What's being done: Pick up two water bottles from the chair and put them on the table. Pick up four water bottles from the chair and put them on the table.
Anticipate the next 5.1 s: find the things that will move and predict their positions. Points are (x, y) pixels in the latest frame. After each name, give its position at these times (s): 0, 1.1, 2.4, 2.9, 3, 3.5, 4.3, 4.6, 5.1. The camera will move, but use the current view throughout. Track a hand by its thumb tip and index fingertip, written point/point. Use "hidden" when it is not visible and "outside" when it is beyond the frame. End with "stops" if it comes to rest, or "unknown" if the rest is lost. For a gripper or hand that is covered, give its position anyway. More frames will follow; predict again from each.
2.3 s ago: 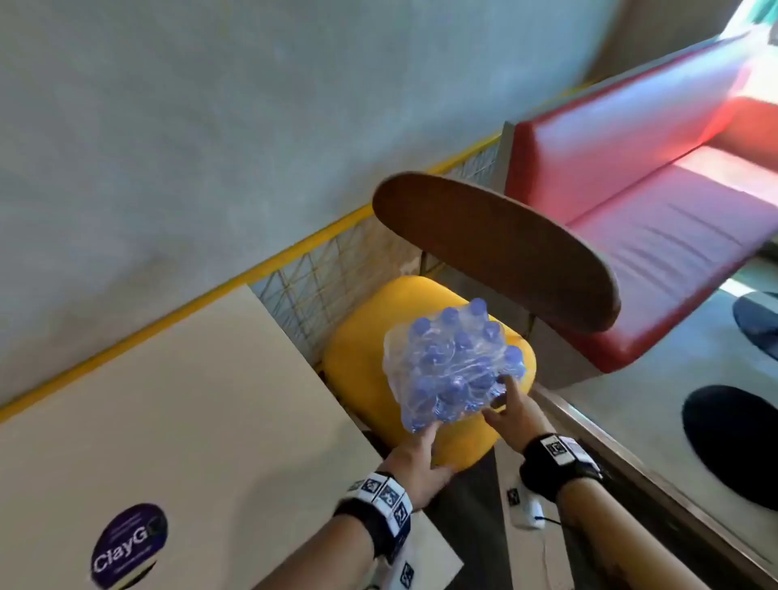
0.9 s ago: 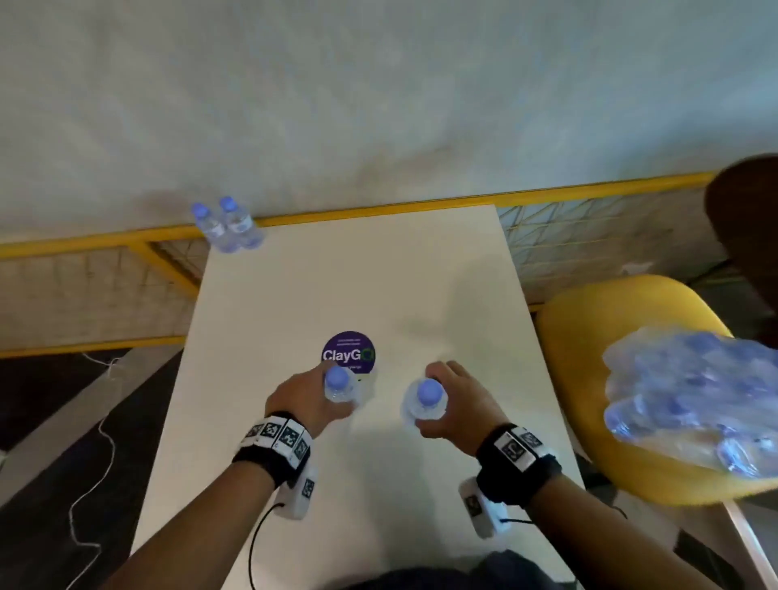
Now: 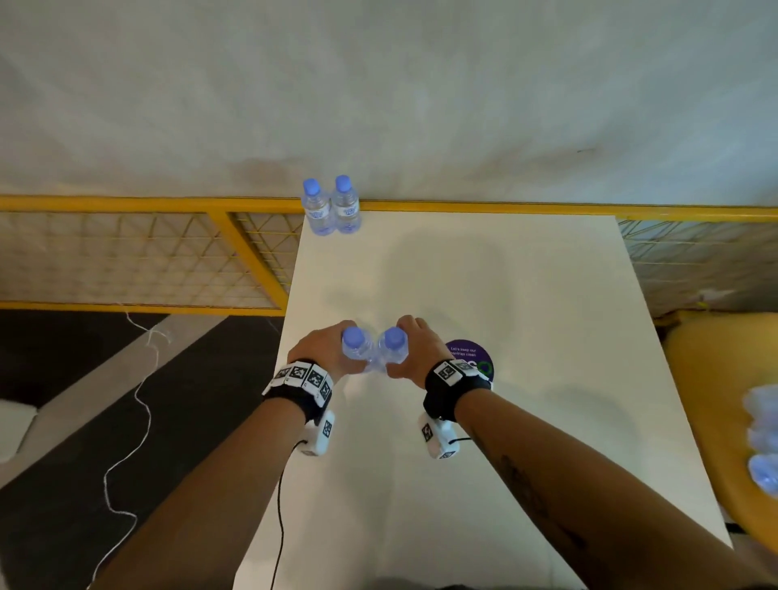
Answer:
small water bottle with blue cap: hidden hidden outside (466, 433) (418, 424) (348, 388) (356, 384) stops
small water bottle with blue cap: hidden hidden outside (570, 451) (510, 431) (394, 387) stops
left hand: (375, 357)/(362, 343) outside outside (488, 463)/(468, 430) (444, 450)/(423, 419) (368, 408)/(353, 391) (381, 453)/(359, 444) (515, 482)/(497, 473) outside
right hand: (389, 371)/(399, 334) outside outside (567, 484)/(559, 442) (504, 462)/(500, 427) (386, 411)/(396, 385) (418, 432)/(432, 406) (576, 475)/(575, 463) outside

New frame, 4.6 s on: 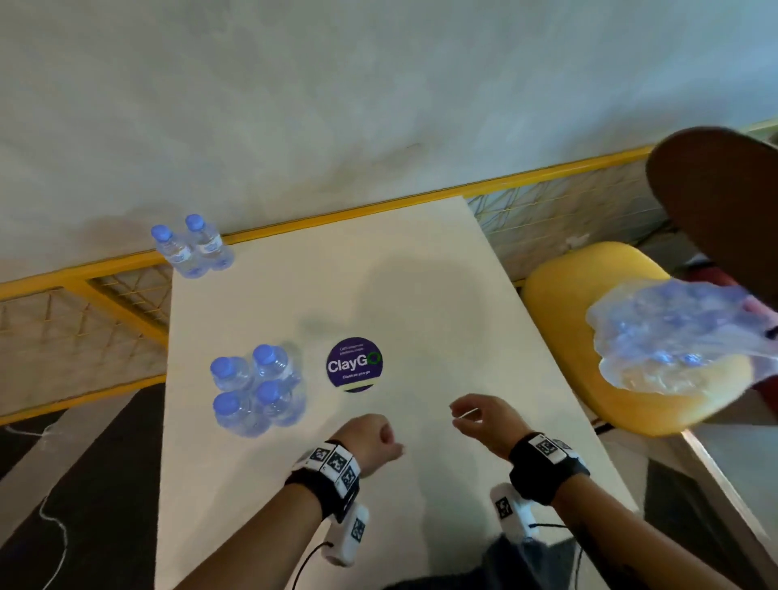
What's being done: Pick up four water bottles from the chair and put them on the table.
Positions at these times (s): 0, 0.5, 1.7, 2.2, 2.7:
small water bottle with blue cap: hidden hidden (642, 381) (355, 361) (294, 362)
small water bottle with blue cap: hidden hidden (698, 388) (435, 404) (308, 395)
left hand: (402, 451)/(388, 449) (676, 424)/(647, 384) (645, 412)/(621, 375) (365, 380)/(341, 354) (299, 379)/(292, 359)
right hand: (454, 425)/(452, 415) (691, 378)/(708, 365) (652, 413)/(680, 387) (427, 426)/(435, 391) (323, 416)/(326, 378)

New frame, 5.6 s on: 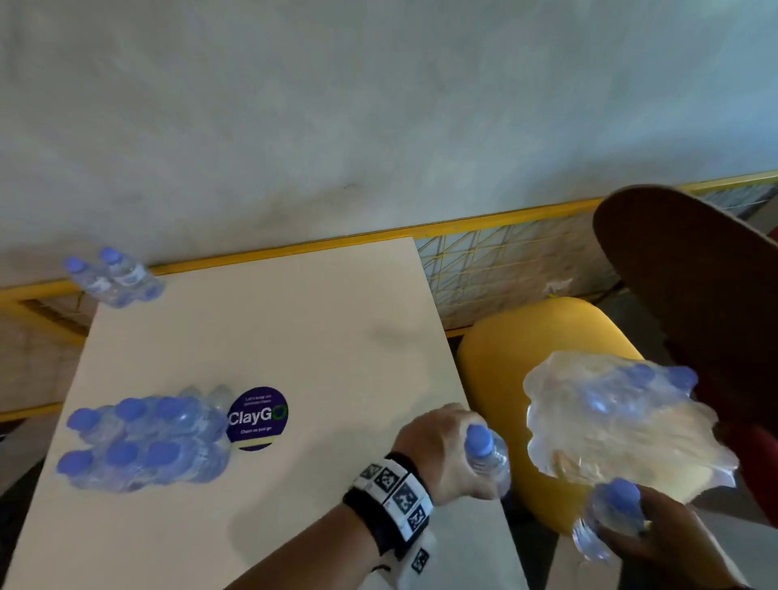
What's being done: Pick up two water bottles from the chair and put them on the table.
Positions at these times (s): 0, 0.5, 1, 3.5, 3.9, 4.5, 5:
small water bottle with blue cap: (487, 456) (285, 388) (307, 402) (357, 397) stops
small water bottle with blue cap: (608, 518) (326, 469) (222, 461) (338, 433) stops
small water bottle with blue cap: hidden hidden hidden (628, 403) (627, 462) (352, 447) (260, 407)
small water bottle with blue cap: hidden hidden hidden (669, 393) (665, 476) (486, 563) (276, 449)
left hand: (510, 491)/(487, 444) (226, 411)/(213, 404) (205, 436)/(216, 413) (645, 426)/(625, 405) (666, 457)/(615, 459) (364, 482)/(347, 435) (254, 434)/(258, 397)
right hand: (598, 555)/(605, 511) (315, 505)/(329, 459) (213, 488)/(224, 445) (635, 410)/(652, 418) (650, 444)/(655, 479) (477, 576)/(483, 566) (267, 478)/(278, 443)

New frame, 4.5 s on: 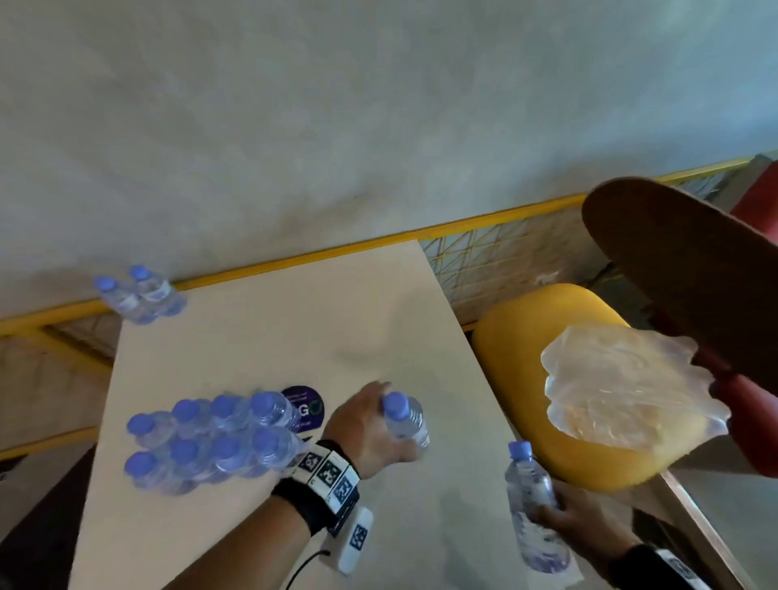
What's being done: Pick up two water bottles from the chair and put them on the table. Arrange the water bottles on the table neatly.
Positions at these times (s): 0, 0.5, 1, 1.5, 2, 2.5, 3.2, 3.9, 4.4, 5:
small water bottle with blue cap: (237, 409) (237, 409) (237, 409) (237, 409) (164, 430) (144, 406) (129, 330) (131, 323) (123, 320) (123, 320)
small water bottle with blue cap: (276, 398) (276, 398) (276, 398) (276, 398) (276, 398) (276, 398) (276, 398) (276, 398) (276, 398) (186, 419)
small water bottle with blue cap: (234, 447) (234, 447) (234, 447) (234, 447) (130, 485) (125, 444) (146, 321) (141, 316) stops
small water bottle with blue cap: (257, 439) (257, 439) (257, 439) (257, 439) (257, 439) (257, 439) (257, 439) (257, 439) (257, 439) (189, 467)
small water bottle with blue cap: (406, 420) (312, 397) (310, 400) (305, 403) stops
small water bottle with blue cap: (535, 509) (330, 434) (314, 438) (307, 436) stops
left hand: (423, 447)/(399, 412) (310, 421)/(307, 389) (309, 408)/(303, 388) (282, 399)/(275, 369) (145, 449)/(159, 433) (113, 401)/(118, 390) (108, 316)/(108, 318) (105, 312)/(113, 303) (145, 368)/(147, 355) (190, 422)/(193, 414)
right hand: (528, 521)/(531, 513) (325, 460)/(329, 429) (304, 461)/(312, 429) (285, 471)/(319, 388) (144, 480)/(131, 462) (127, 434)/(127, 429) (143, 304)/(148, 308) (140, 302)/(141, 301) (161, 373)/(161, 355) (193, 451)/(196, 446)

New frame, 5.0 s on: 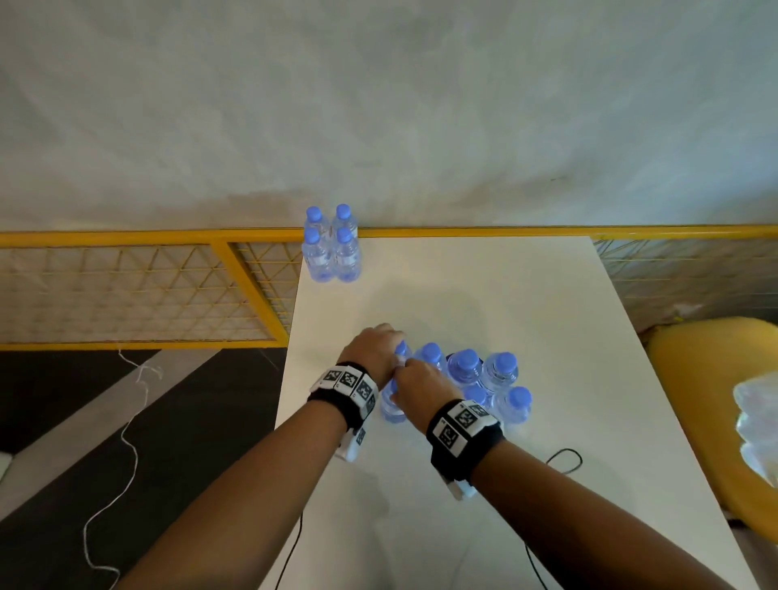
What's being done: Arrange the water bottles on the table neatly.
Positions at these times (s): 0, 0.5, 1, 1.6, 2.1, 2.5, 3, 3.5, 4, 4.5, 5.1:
small water bottle with blue cap: (400, 358) (385, 285) (378, 240) (373, 222) stops
small water bottle with blue cap: (394, 401) (395, 324) (384, 275) (372, 257) (379, 253) stops
small water bottle with blue cap: (430, 361) (430, 361) (430, 361) (430, 361) (430, 361) (430, 361) (431, 358) (418, 270) (400, 233) (397, 222) (398, 223)
small water bottle with blue cap: (433, 401) (433, 401) (433, 401) (433, 401) (433, 401) (433, 401) (427, 408) (416, 318) (406, 269) (398, 260) (409, 253)
left hand: (399, 361)/(397, 354) (379, 267)/(379, 264) (369, 230)/(374, 226) (362, 224)/(364, 224) (377, 231)/(377, 233) (435, 370)/(434, 356) (435, 361)/(428, 352) (415, 263)/(406, 260) (394, 230)/(393, 226) (394, 219)/(393, 223) (434, 290)/(444, 293)
right hand: (405, 388)/(404, 384) (395, 310)/(404, 307) (386, 261)/(388, 258) (374, 235)/(375, 239) (388, 262)/(394, 253) (438, 390)/(435, 385) (448, 397)/(434, 379) (423, 298)/(426, 301) (409, 250)/(410, 252) (401, 239)/(402, 240) (432, 310)/(439, 301)

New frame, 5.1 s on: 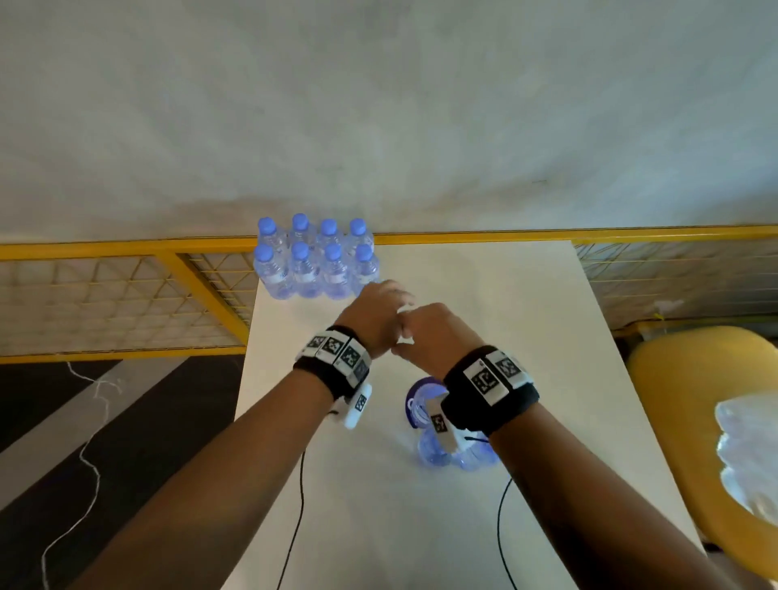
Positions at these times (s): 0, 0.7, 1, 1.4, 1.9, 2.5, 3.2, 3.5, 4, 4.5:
small water bottle with blue cap: (427, 405) (439, 402) (427, 373) (403, 269) (388, 241) (390, 237) (394, 242) (394, 242) (394, 242) hidden
small water bottle with blue cap: (434, 449) (430, 451) (424, 431) (410, 319) (396, 279) (392, 274) (407, 278) stops
small water bottle with blue cap: (469, 404) (469, 404) (469, 404) (469, 404) (469, 404) (469, 404) (478, 403) (477, 403) (448, 291) (423, 256)
small water bottle with blue cap: (478, 454) (478, 454) (478, 454) (478, 454) (478, 454) (478, 454) (480, 448) (471, 444) (467, 429) (466, 394)
left hand: (397, 317)/(409, 317) (432, 407)/(438, 393) (418, 369)/(420, 364) (395, 260)/(397, 260) (382, 240)/(383, 239) (386, 235)/(383, 236) (484, 404)/(488, 399) (464, 406)/(478, 394) (448, 278)/(445, 273) (418, 241)/(423, 234)
right hand: (392, 344)/(401, 332) (451, 456)/(431, 424) (439, 427)/(433, 409) (416, 302)/(417, 297) (400, 257)/(400, 254) (388, 257)/(393, 255) (481, 451)/(476, 419) (489, 458)/(474, 422) (478, 435)/(476, 418) (476, 396)/(473, 380)

